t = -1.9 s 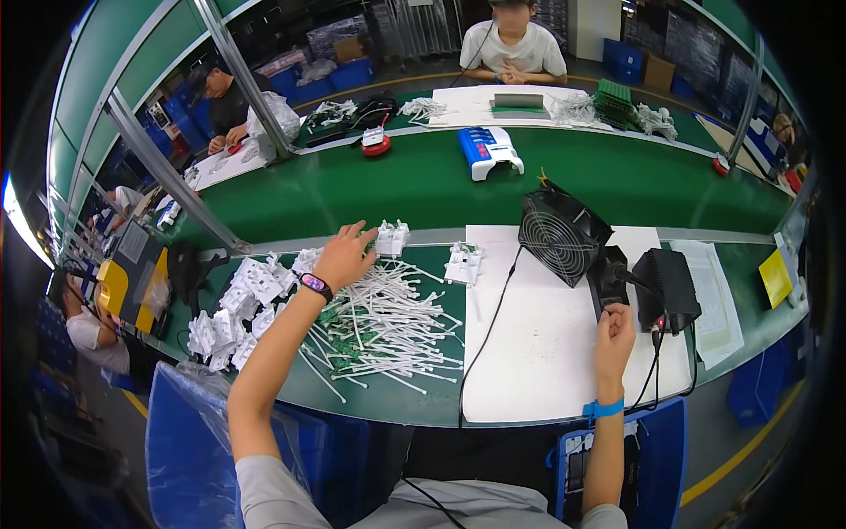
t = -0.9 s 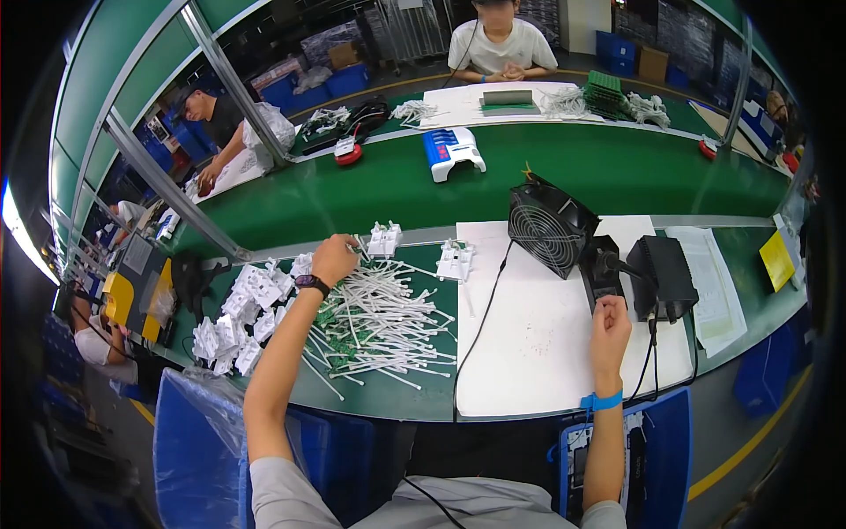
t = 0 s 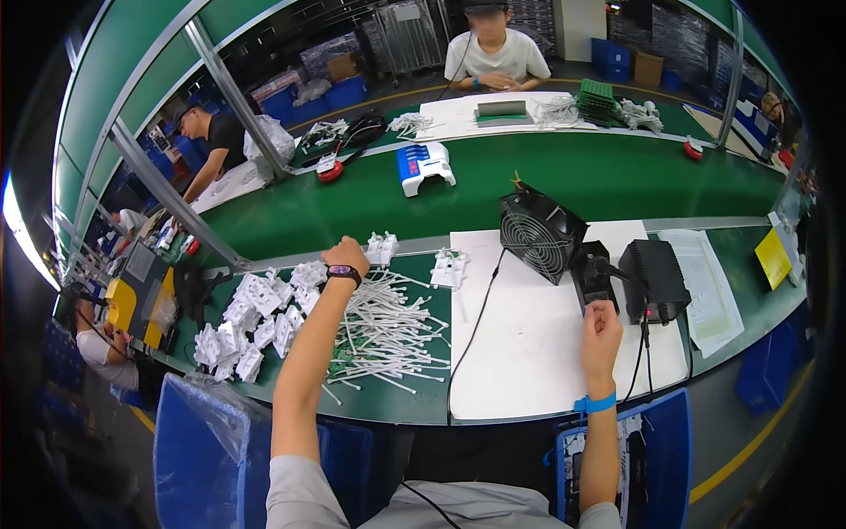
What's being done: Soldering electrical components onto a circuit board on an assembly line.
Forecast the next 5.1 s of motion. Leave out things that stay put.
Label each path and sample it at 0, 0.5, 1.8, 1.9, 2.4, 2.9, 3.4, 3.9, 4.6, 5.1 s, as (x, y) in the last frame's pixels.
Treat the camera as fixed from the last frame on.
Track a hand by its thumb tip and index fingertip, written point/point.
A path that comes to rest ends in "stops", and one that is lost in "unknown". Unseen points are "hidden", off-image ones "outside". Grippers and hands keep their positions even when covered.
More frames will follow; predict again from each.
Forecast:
left hand: (358, 258)/(346, 248) (345, 271)/(334, 252) (347, 286)/(331, 285) (349, 284)/(336, 281) (364, 289)/(359, 281) (367, 322)/(357, 289) (368, 369)/(365, 294) (376, 366)/(370, 292) (382, 359)/(374, 294) (382, 345)/(366, 283)
right hand: (589, 308)/(588, 310) (588, 309)/(587, 310) (462, 331)/(465, 320) (410, 323)/(416, 295) (371, 307)/(387, 272) (385, 308)/(378, 292) (371, 373)/(381, 302) (384, 395)/(378, 319) (389, 350)/(380, 299) (360, 374)/(344, 325)

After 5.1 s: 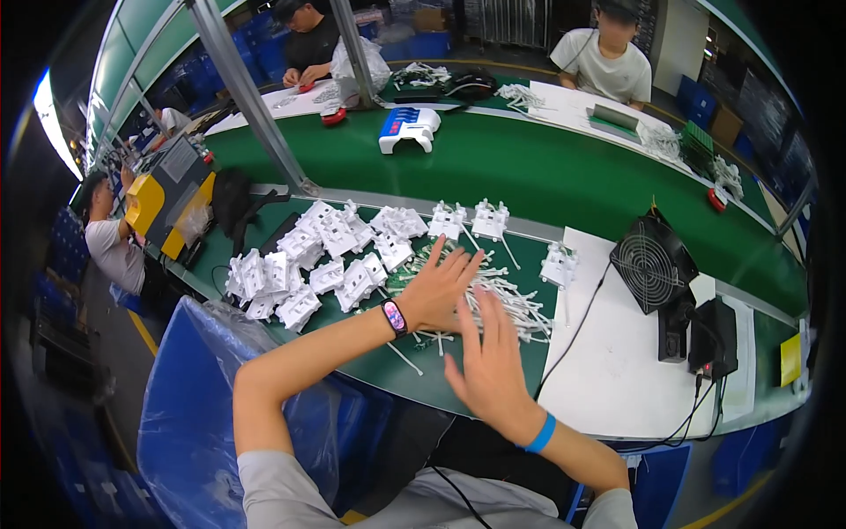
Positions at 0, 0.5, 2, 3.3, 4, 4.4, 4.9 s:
white plastic housing: (360, 282) (365, 275) (459, 287) (459, 303) (443, 273) (518, 315) (522, 326)
small green circuit board with white wire: hidden hidden (531, 226) (500, 287) (608, 264) (572, 293) (579, 316)
left hand: (472, 324)/(478, 252) (365, 301)/(355, 258) (433, 239)/(479, 255) (457, 266)/(483, 281) (452, 241)/(462, 252) (515, 267)/(546, 294) (540, 281)/(549, 315)
right hand: (455, 357)/(465, 300) (370, 339)/(368, 323) (528, 240)/(547, 216) (502, 297)/(506, 282) (598, 266)/(613, 253) (565, 306)/(583, 286) (581, 327)/(581, 314)

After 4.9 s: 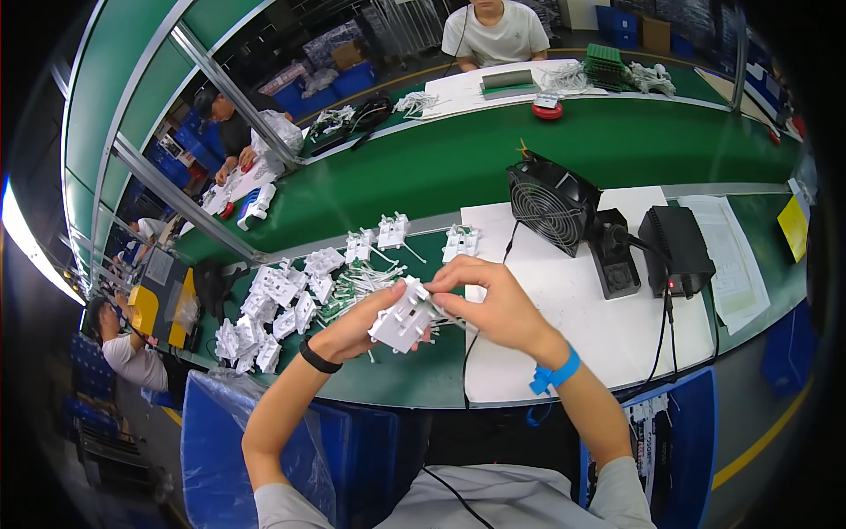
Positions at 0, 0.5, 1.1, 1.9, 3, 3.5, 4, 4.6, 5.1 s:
white plastic housing: (406, 316) (460, 318) (530, 281) (542, 301) (529, 310) stops
small green circuit board with white wire: (430, 291) (479, 295) (539, 270) (549, 288) (544, 310) stops
black soldering iron: (637, 243) (637, 243) (637, 243) (637, 249) (612, 302) (608, 297) stops
left hand: (395, 273)/(432, 298) (478, 302)/(477, 289) (537, 274)/(536, 260) (546, 295)/(543, 273) (519, 331)/(537, 313) stops
right hand: (436, 300)/(434, 289) (483, 298)/(480, 289) (548, 294)/(547, 291) (620, 241)/(627, 239) (605, 297)/(610, 297) stops

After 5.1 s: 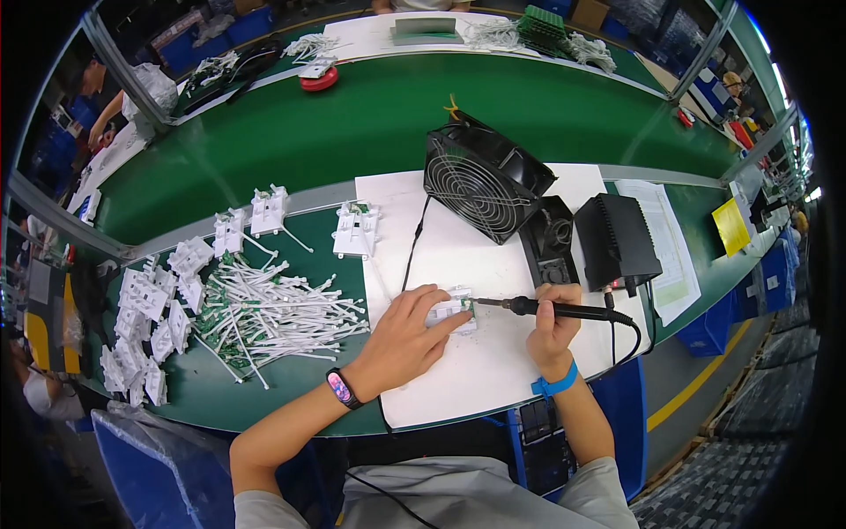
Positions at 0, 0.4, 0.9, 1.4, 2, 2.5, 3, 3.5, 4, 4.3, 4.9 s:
small green circuit board with white wire: (468, 307) (467, 311) (464, 308) (461, 308) (462, 307) (462, 307) (468, 288) (474, 287) stops
black soldering iron: (549, 308) (548, 309) (556, 310) (544, 322) (545, 319) (546, 317) (556, 305) (549, 313) (542, 309) (538, 317) (535, 321)
left hand: (441, 337)/(465, 314) (439, 338)/(462, 307) (435, 335)/(460, 303) (426, 333)/(459, 304) (428, 331)/(461, 302) (429, 332)/(459, 302) (454, 329)/(455, 298) (469, 343)/(461, 305) stops
right hand: (538, 299)/(544, 298) (538, 299)/(543, 298) (552, 299)/(555, 298) (526, 314)/(534, 311) (531, 312)/(535, 310) (534, 309)/(535, 308) (544, 296)/(547, 292) (539, 299)/(545, 302) (529, 298)/(536, 304) (521, 305)/(535, 311) (518, 310)/(532, 314)

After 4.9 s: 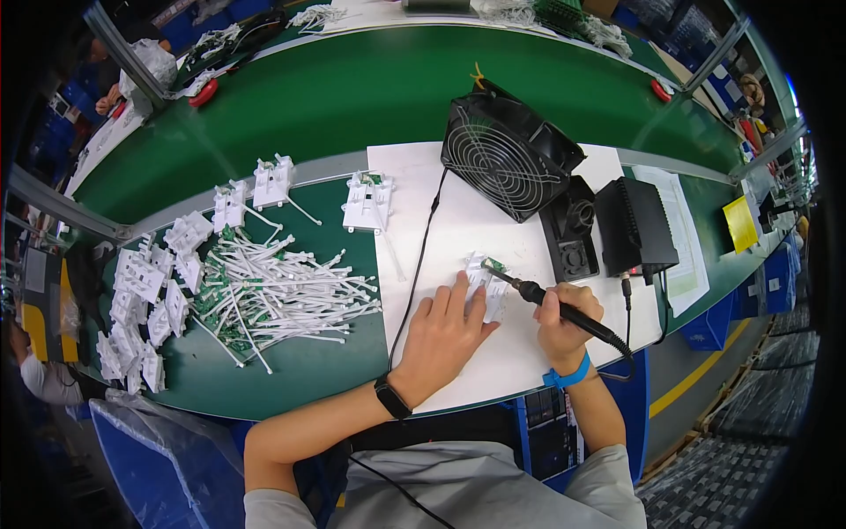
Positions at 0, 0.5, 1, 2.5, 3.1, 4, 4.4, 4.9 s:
white plastic housing: (482, 284) (483, 284) (484, 285) (484, 285) (486, 284) (420, 264) (316, 168) (315, 182)
small green circuit board with white wire: (493, 266) (492, 266) (492, 266) (492, 266) (495, 264) (433, 230) (374, 198) (315, 168)
black soldering iron: (555, 304) (575, 295) (578, 302) (639, 291) (617, 226) (606, 224) stops
left hand: (488, 323)/(477, 288) (488, 324)/(476, 288) (486, 325)/(476, 289) (488, 324)/(478, 288) (490, 323)/(480, 285) (433, 284)/(416, 251) (328, 182)/(308, 170) (328, 222)/(308, 187)
right hand: (537, 292)/(551, 297) (575, 278)/(574, 289) (577, 286)/(575, 296) (647, 275)/(637, 279) (595, 211)/(598, 214) (583, 246)/(610, 217) (559, 289)/(571, 260) (561, 287)/(568, 259)

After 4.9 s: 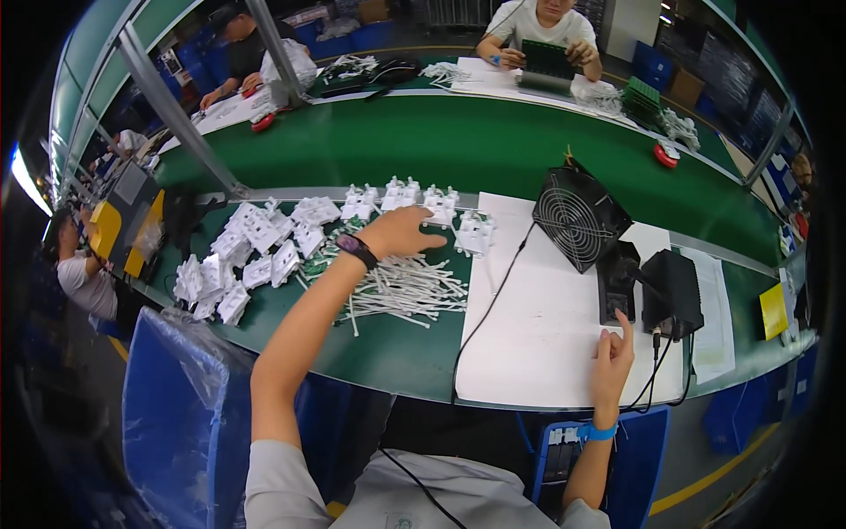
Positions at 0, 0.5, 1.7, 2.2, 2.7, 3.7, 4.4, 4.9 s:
white plastic housing: (315, 210) (313, 212) (312, 218) (295, 222) (327, 283) (345, 300) (407, 274) (516, 298)
small green circuit board with white wire: hidden hidden hidden (364, 240) (351, 229) (359, 272) (412, 249) (524, 276)
left hand: (439, 239)/(426, 211) (324, 225)/(301, 200) (299, 208)/(297, 191) (278, 207)/(287, 182) (337, 266)/(339, 246) (356, 289)/(360, 264) (411, 252)/(413, 239) (525, 281)/(524, 252)
right hand: (603, 333)/(612, 311) (443, 343)/(439, 320) (343, 266)/(352, 254) (357, 239)/(359, 240) (361, 229)/(358, 233) (361, 275)/(366, 278) (428, 290)/(421, 279) (598, 306)/(609, 308)

